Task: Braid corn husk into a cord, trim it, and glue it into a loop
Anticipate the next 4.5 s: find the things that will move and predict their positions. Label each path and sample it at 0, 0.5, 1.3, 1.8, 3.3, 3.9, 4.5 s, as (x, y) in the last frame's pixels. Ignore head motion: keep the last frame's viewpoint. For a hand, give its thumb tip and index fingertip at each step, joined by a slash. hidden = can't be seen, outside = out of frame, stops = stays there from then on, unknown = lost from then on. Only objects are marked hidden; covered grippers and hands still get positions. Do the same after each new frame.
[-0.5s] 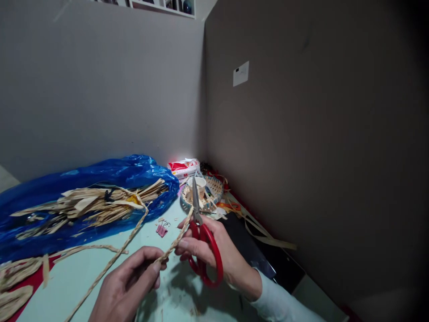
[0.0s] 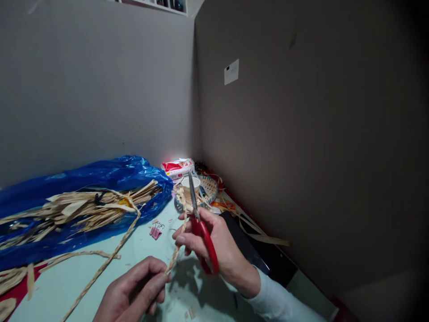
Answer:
red-handled scissors: (198, 221) (193, 227) (175, 241) (172, 252) (174, 263) (177, 259) (179, 259)
braided corn husk cord: (174, 258) (176, 263) (133, 259) (132, 258) (120, 279) (125, 266) (131, 268)
right hand: (168, 246)/(183, 228) (166, 255)/(178, 225) (191, 251)/(174, 230) (188, 263)/(169, 236) (182, 252)/(172, 249) (191, 254)/(178, 254) (190, 254)/(181, 253)

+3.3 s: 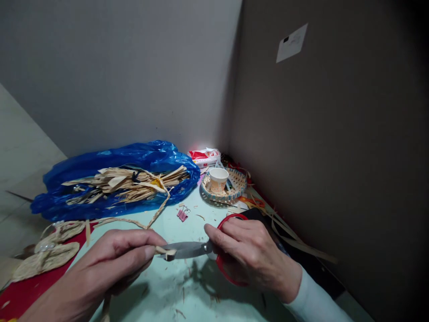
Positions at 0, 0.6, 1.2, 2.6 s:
red-handled scissors: (208, 248) (209, 245) (212, 246) (249, 210)
braided corn husk cord: (161, 250) (167, 240) (173, 243) (182, 235)
left hand: (158, 243)/(157, 245) (170, 239)/(170, 244) (178, 247)/(178, 248) (176, 232)/(176, 241)
right hand: (217, 240)/(206, 235) (224, 243)/(211, 240) (223, 243)/(213, 240) (229, 213)/(226, 202)

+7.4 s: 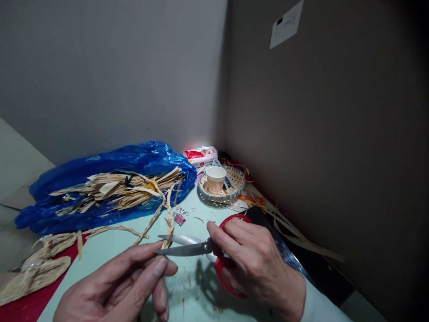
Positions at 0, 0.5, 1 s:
red-handled scissors: (209, 247) (207, 248) (214, 230)
right hand: (224, 246)/(207, 232) (217, 245)/(205, 233) (224, 232)/(213, 229)

